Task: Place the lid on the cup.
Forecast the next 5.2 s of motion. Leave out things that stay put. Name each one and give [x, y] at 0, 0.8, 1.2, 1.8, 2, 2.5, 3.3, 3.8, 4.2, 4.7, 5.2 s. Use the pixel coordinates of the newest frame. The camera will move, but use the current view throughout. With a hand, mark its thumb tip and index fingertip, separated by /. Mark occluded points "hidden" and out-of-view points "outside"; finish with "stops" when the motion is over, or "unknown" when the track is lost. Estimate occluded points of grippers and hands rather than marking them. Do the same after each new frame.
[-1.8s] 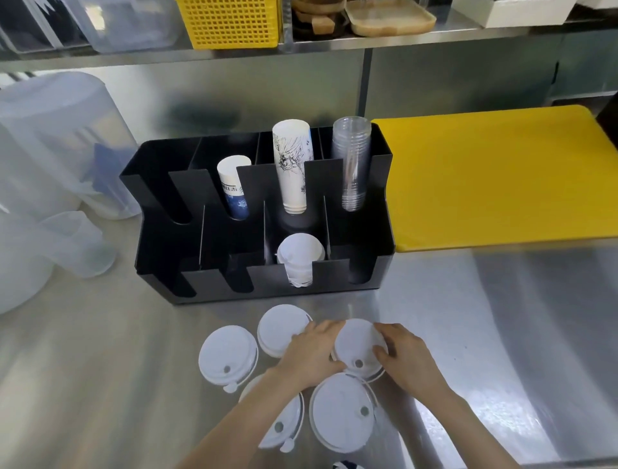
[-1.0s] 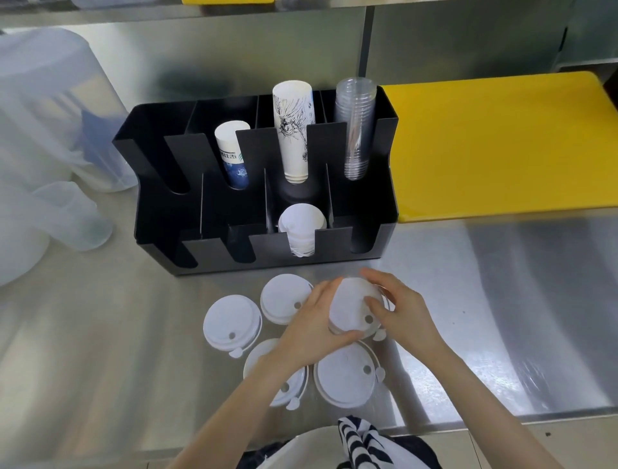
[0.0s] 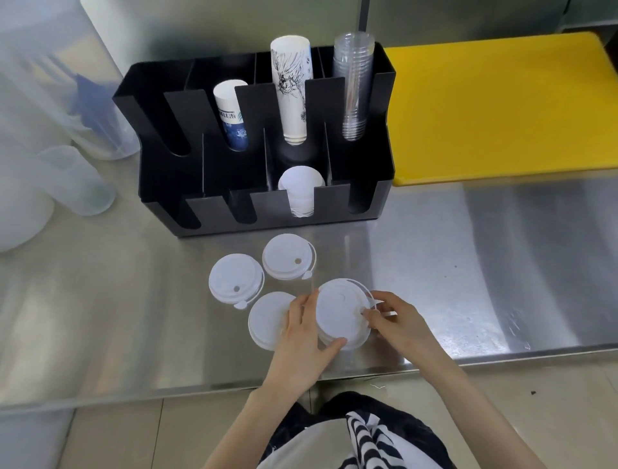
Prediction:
white plastic cup lid: [343, 309] [344, 315] [345, 304] [340, 275] [339, 274] [337, 284] [337, 284] hidden hidden hidden hidden
white plastic cup lid: [289, 256] [289, 256] [289, 256] [289, 256] [289, 256] [285, 254] [316, 249] [336, 268] stops
left hand: [345, 333]/[320, 282] [353, 336]/[324, 288] [351, 320]/[331, 273] [332, 286]/[332, 251] [331, 283]/[327, 246] [288, 269]/[268, 235] [313, 267]/[295, 230] [320, 269]/[319, 254] [326, 277]/[317, 253] [328, 283]/[317, 258] [319, 280]/[307, 253]
right hand: [362, 306]/[360, 292] [363, 311]/[364, 298] [356, 305]/[366, 290] [351, 293]/[350, 258] [351, 287]/[346, 255] [306, 255]/[298, 235] [336, 240]/[333, 228] [355, 261]/[353, 250] [353, 262]/[350, 252] [355, 265]/[352, 255] [346, 263]/[345, 246]

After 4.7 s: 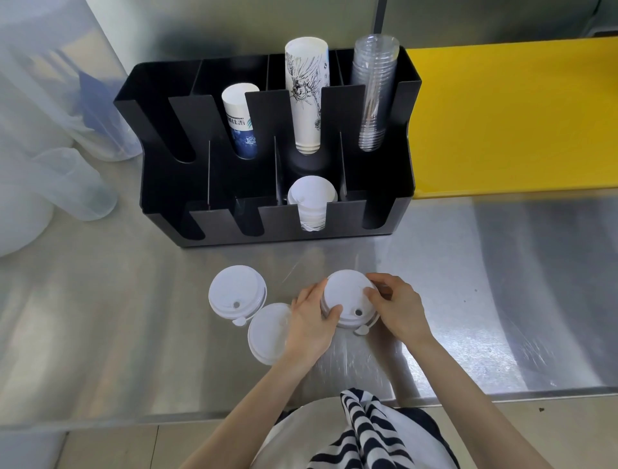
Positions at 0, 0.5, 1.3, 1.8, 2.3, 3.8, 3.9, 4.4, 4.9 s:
white plastic cup lid: [276, 334] [276, 334] [274, 334] [288, 313] [330, 291] [334, 288] [334, 288] [325, 290] [321, 292]
left hand: [338, 305]/[327, 276] [329, 303]/[316, 271] [288, 347]/[259, 303] [298, 335]/[274, 284] [318, 303]/[309, 273] [319, 295]/[308, 266] [319, 294]/[308, 266] [297, 291]/[287, 259] [246, 307]/[217, 270]
right hand: [368, 287]/[364, 274] [358, 285]/[357, 265] [289, 317]/[278, 295] [303, 290]/[296, 280] [350, 273]/[347, 267] [342, 295]/[347, 264] [342, 296]/[347, 266] [326, 280]/[324, 254] [261, 290]/[253, 263]

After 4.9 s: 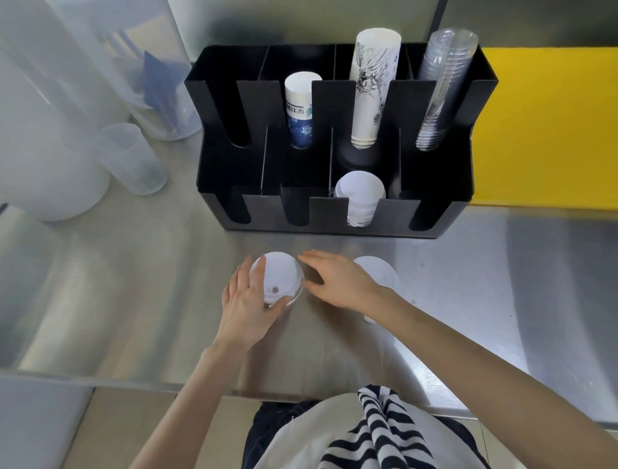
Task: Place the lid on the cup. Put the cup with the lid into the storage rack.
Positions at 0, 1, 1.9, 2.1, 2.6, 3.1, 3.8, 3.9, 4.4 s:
white plastic cup lid: [276, 278] [331, 267] [374, 277] [371, 280] [371, 281] [368, 282] [357, 264] [357, 262] [357, 255]
left hand: [286, 294]/[260, 255] [321, 277]/[305, 250] [355, 281]/[350, 262] [349, 283]/[346, 265] [350, 281]/[346, 262] [352, 282]/[349, 286] [338, 266]/[331, 258] [337, 263]/[331, 256] [339, 256]/[328, 236]
right hand: [303, 279]/[296, 252] [356, 265]/[351, 248] [395, 277]/[395, 262] [392, 279]/[391, 264] [390, 281]/[390, 266] [394, 280]/[390, 275] [377, 280]/[372, 291] [365, 287]/[359, 302] [361, 286]/[359, 302]

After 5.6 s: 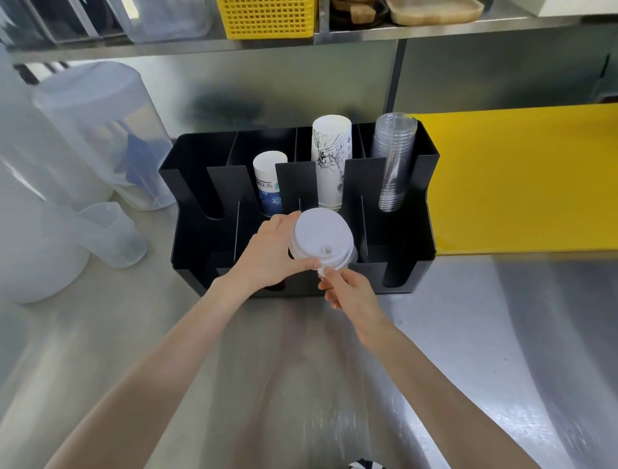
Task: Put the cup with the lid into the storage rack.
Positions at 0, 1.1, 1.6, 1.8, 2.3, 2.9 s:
white plastic cup lid: [323, 236] [334, 235] [335, 234] [333, 237] stops
left hand: [321, 263]/[305, 211] [333, 254]/[320, 205] [332, 247]/[318, 216] [330, 252]/[316, 216] [332, 254]/[318, 210] [331, 255]/[320, 221]

